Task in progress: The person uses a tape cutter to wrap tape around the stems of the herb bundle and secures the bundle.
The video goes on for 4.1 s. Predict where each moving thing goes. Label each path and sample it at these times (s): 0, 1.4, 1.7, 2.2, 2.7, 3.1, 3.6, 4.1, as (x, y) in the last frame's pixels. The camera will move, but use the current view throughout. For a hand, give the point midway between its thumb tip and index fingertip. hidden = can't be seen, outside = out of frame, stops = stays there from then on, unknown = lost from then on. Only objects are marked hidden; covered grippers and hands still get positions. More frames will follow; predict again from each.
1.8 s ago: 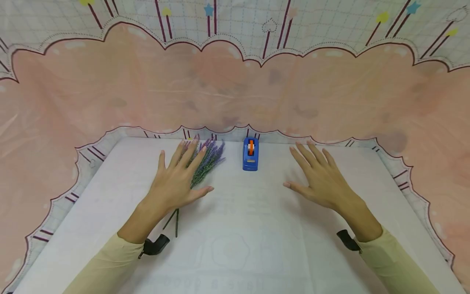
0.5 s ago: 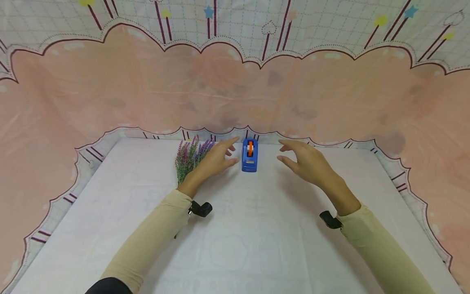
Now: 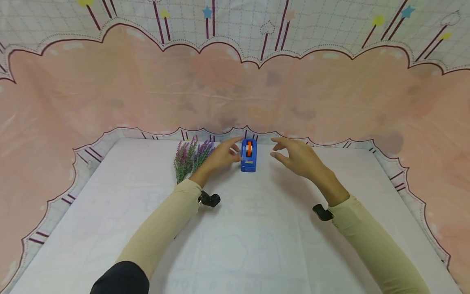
right hand: (266, 149) (240, 148) (240, 148) (242, 144) (242, 142) (244, 143) stops

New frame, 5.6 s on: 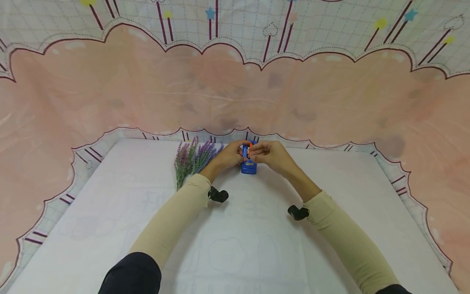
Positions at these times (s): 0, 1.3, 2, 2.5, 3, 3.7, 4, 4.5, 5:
clear tape strip: hidden (251, 159) (251, 162) (251, 163) (251, 166) (250, 171) (250, 173) stops
left hand: (244, 151) (244, 151) (244, 151) (244, 151) (244, 151) (244, 151) (244, 150) (243, 150) (228, 147)
right hand: (245, 155) (248, 159) (248, 166) (247, 169) (247, 174) (245, 184) (245, 188) (244, 193) (245, 192)

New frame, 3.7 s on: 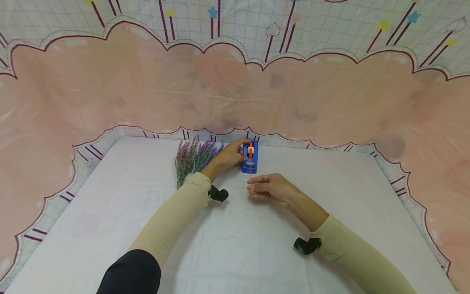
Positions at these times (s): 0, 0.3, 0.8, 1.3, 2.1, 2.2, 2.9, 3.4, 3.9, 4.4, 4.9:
artificial lavender bundle: (190, 167) (190, 167) (190, 167) (190, 167) (190, 167) (190, 167) (190, 167) (190, 167) (196, 176) (198, 177) (199, 179)
left hand: (245, 150) (244, 150) (244, 150) (228, 146) (195, 160) (192, 162) (176, 183) (181, 195) (179, 197) (178, 198) (182, 209)
right hand: (245, 184) (246, 188) (244, 192) stops

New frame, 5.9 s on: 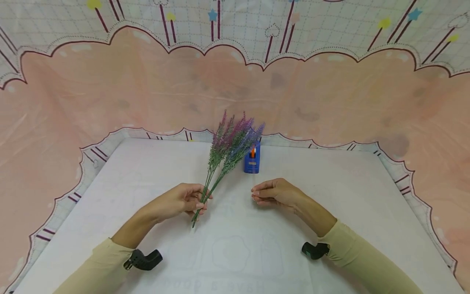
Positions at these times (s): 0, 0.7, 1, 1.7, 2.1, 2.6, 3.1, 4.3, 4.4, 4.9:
artificial lavender bundle: (224, 159) (267, 154) (275, 157) (287, 171) (293, 180) (297, 178) (297, 180) (305, 181) (305, 181) (301, 175)
left hand: (203, 201) (239, 188) (246, 180) (247, 185) (245, 184) (245, 182) stops
right hand: (249, 192) (247, 192) (248, 192) (250, 192) (250, 185) (251, 181) (251, 183) (254, 179) stops

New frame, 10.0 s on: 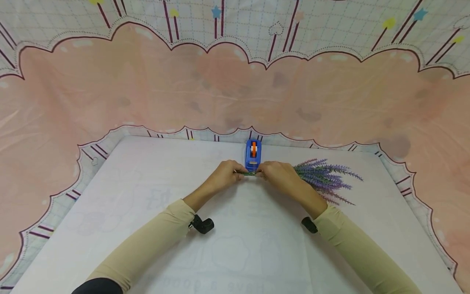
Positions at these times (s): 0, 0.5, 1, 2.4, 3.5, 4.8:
left hand: (241, 175) (241, 174) (241, 173) (239, 170) (242, 167) (243, 165)

